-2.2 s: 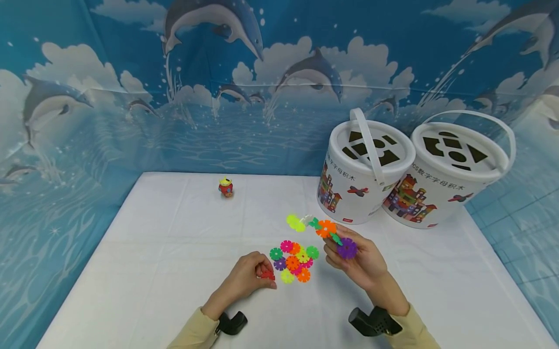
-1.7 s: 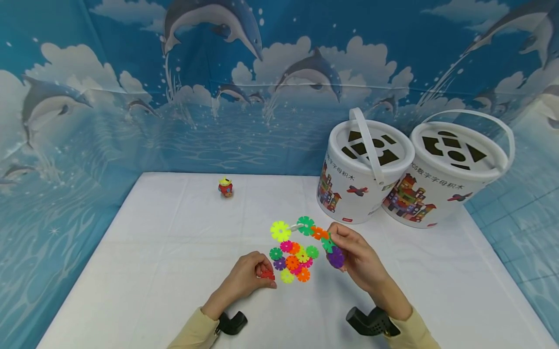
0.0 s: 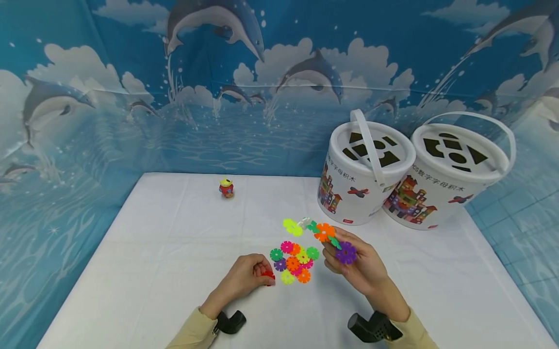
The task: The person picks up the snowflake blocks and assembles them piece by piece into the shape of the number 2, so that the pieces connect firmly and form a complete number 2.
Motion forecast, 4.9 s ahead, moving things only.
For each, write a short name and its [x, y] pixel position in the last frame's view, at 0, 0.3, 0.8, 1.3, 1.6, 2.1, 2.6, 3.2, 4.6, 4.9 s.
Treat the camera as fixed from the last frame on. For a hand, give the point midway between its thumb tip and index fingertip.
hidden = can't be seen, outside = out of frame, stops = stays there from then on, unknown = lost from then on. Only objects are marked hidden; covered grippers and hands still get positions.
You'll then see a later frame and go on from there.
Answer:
multicolored snowflake block chain: [324, 233] [324, 232] [323, 234] [323, 233] [314, 233] [307, 232] [311, 226] [317, 224] [323, 220] [327, 221]
red snowflake block: [267, 274] [268, 274] [268, 274] [279, 283] [305, 289] [314, 275] [308, 267] [302, 261] [315, 259] [346, 260]
left hand: [281, 279] [281, 278] [282, 278] [289, 282] [312, 284] [319, 273] [314, 268] [309, 262] [313, 270] [309, 267]
right hand: [347, 236] [347, 235] [346, 237] [344, 236] [336, 238] [329, 241] [330, 239] [327, 243] [335, 236] [345, 234]

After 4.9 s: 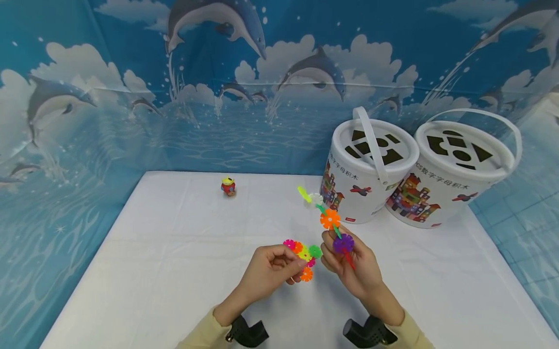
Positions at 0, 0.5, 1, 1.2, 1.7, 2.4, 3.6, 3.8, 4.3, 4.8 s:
multicolored snowflake block chain: [330, 220] [330, 229] [326, 231] [325, 231] [316, 234] [317, 224] [294, 217] [300, 211] [306, 202] [309, 208]
red snowflake block: [349, 259] [362, 269] [358, 269] [358, 270] [337, 275] [320, 264] [298, 252] [311, 245] [331, 237] [337, 244]
left hand: [312, 266] [301, 270] [294, 260] [293, 261] [292, 254] [292, 251] [306, 256] [302, 253] [287, 255] [286, 254]
right hand: [348, 233] [350, 242] [347, 243] [346, 243] [336, 242] [336, 238] [313, 251] [322, 243] [339, 234] [341, 238]

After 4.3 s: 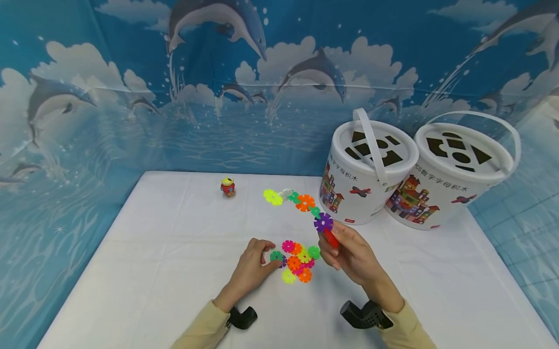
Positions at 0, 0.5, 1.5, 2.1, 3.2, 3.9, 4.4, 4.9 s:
red snowflake block: [331, 238] [337, 246] [328, 241] [318, 239] [303, 238] [301, 235] [298, 237] [298, 240]
green snowflake block: [277, 257] [275, 256] [276, 248] [301, 250] [292, 247] stops
left hand: [286, 256] [285, 255] [285, 248] [307, 256] [299, 252] stops
right hand: [338, 235] [341, 239] [340, 239] [329, 239] [313, 239] [311, 239] [309, 241] [309, 245]

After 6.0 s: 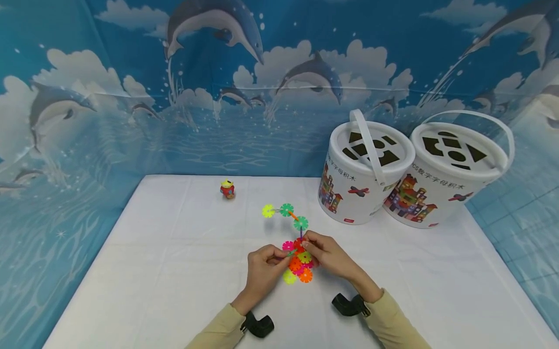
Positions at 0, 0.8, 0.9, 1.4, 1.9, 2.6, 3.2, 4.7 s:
multicolored snowflake block chain: [294, 216] [285, 212] [282, 212] [294, 192] [301, 182] [306, 185] [303, 186] [299, 194]
red snowflake block: [300, 245] [293, 240] [292, 239] [307, 218] [314, 211] [321, 214] [317, 215] [314, 227]
green snowflake block: [292, 253] [285, 248] [285, 247] [301, 228] [308, 221] [320, 228] [315, 230] [306, 238]
purple snowflake block: [280, 262] [280, 262] [280, 262] [280, 262] [280, 261] [291, 262] [302, 248] [298, 250]
left hand: [298, 258] [293, 252] [293, 251] [291, 252] [290, 261] [299, 265] [307, 250] [303, 249]
right hand: [313, 248] [301, 245] [300, 243] [315, 221] [324, 215] [333, 216] [331, 219] [322, 232]

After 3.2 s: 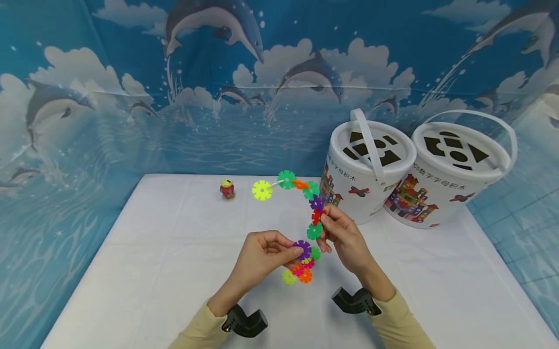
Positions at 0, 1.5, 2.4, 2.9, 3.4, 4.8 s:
multicolored snowflake block chain: [303, 186] [299, 194] [290, 199] [299, 195] [302, 196] [307, 189]
red snowflake block: [317, 216] [314, 228] [310, 230] [312, 229] [314, 228] [316, 222]
green snowflake block: [314, 231] [306, 240] [304, 243] [303, 240] [305, 239] [306, 233]
right hand: [331, 220] [322, 233] [317, 234] [318, 235] [322, 233] [324, 228]

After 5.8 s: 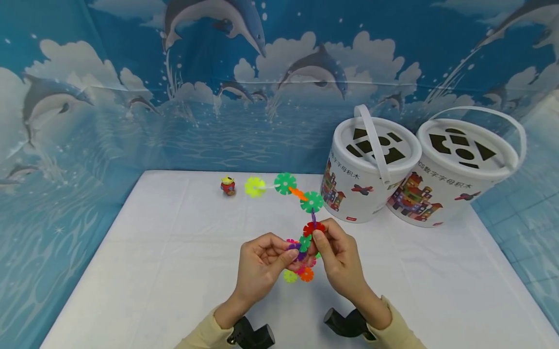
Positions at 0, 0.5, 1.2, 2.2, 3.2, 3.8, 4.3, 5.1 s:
multicolored snowflake block chain: [302, 197] [306, 189] [291, 182] [304, 175] [307, 174] stops
red snowflake block: [314, 231] [314, 226] [309, 211] [321, 199] [323, 199] [318, 204] stops
green snowflake block: [305, 242] [304, 237] [303, 224] [317, 212] [316, 212] [311, 216] stops
purple snowflake block: [297, 252] [296, 246] [294, 234] [310, 223] [309, 223] [304, 226] stops
orange snowflake block: hidden hidden hidden [292, 261] [292, 235] [292, 239] [292, 243] [294, 237]
left hand: [303, 251] [302, 245] [295, 234] [304, 263] [297, 240] [299, 243] stops
right hand: [321, 235] [321, 232] [307, 240] [323, 226] [323, 228] [316, 233] stops

